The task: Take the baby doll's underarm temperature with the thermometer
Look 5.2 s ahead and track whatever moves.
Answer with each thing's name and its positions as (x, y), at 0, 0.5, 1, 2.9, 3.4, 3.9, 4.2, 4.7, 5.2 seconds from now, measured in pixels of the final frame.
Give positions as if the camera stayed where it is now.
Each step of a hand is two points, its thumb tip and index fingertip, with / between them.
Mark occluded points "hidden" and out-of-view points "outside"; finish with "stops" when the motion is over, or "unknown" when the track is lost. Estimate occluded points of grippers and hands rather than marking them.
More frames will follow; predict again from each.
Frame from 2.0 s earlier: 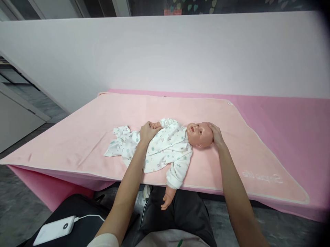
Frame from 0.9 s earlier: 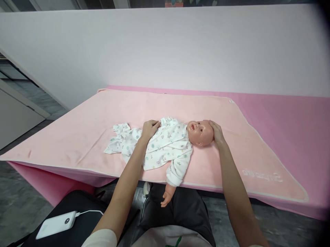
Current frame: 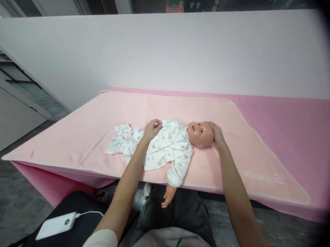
glass thermometer with blue end: hidden hidden hidden hidden (211, 155) (206, 154) (212, 162) stops
white patterned baby onesie: (161, 145) (161, 145) (161, 145) (158, 146) (154, 147) stops
left hand: (161, 127)/(161, 125) (161, 127)/(161, 125) (161, 127)/(162, 127) (161, 118)/(162, 124) (179, 133)/(179, 139) (185, 138)/(181, 137) (181, 134)/(183, 133) (181, 133)/(180, 131) (181, 134)/(181, 134)
right hand: (209, 122)/(205, 124) (209, 123)/(205, 124) (210, 122)/(205, 124) (173, 126)/(174, 128) (226, 166)/(221, 163) (204, 161)/(203, 154) (181, 139)/(176, 137) (183, 139)/(179, 138) (183, 139)/(180, 135)

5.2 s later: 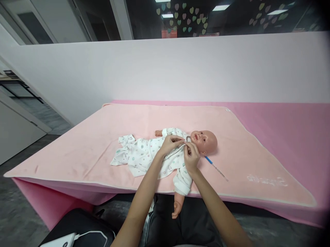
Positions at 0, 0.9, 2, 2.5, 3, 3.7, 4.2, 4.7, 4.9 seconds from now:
left hand: (185, 142)/(185, 141) (184, 142)/(185, 142) (179, 148)/(181, 143) (170, 154)/(172, 150) (173, 154)/(173, 150) (175, 153)/(176, 148) (175, 154)/(176, 150) stops
right hand: (187, 146)/(183, 143) (187, 145)/(186, 143) (183, 148)/(184, 147) (184, 146)/(186, 147) (181, 149)/(180, 142) (179, 150)/(176, 149) (180, 151)/(177, 150) stops

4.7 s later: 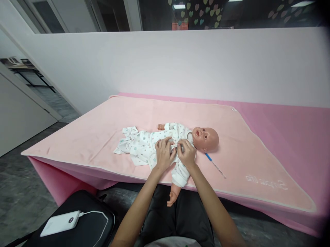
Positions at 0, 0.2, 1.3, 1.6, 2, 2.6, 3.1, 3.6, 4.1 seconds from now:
left hand: (174, 148)/(175, 144) (174, 147)/(175, 144) (174, 147)/(175, 143) (173, 147)/(175, 144) (172, 148)/(174, 147) (169, 145)/(166, 149) (170, 146)/(168, 148) (167, 149)/(165, 148) (168, 152)/(168, 151)

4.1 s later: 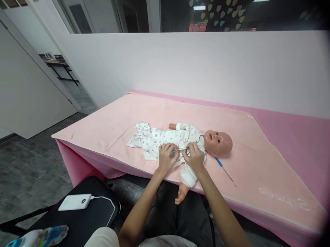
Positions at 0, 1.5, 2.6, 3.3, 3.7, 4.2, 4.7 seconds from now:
right hand: (187, 149)/(186, 148) (184, 151)/(181, 145) (182, 149)/(181, 146) (182, 150)/(183, 150) (183, 149)/(184, 148) (221, 176)/(227, 170) (236, 186)/(235, 191)

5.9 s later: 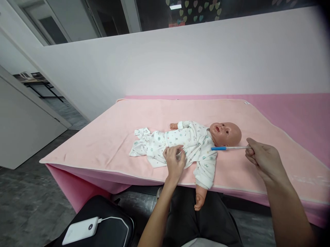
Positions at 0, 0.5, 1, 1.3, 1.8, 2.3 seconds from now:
glass thermometer with blue end: (229, 148) (259, 148) (238, 154) (240, 157) (235, 157) (242, 160)
left hand: (182, 151)/(183, 148) (174, 150)/(172, 147) (167, 153)/(166, 147) (195, 143)/(198, 138) (207, 140)/(208, 136) (204, 139)/(206, 136)
right hand: (246, 139)/(255, 153) (253, 142)/(260, 155) (260, 146)/(264, 161) (261, 152)/(262, 165) (254, 157)/(253, 166) (210, 141)/(202, 132)

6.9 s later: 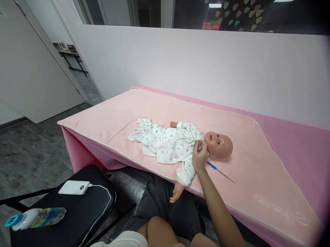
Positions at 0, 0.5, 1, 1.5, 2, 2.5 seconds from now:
right hand: (197, 143)/(198, 141) (195, 146)/(192, 139) (188, 145)/(186, 142) stops

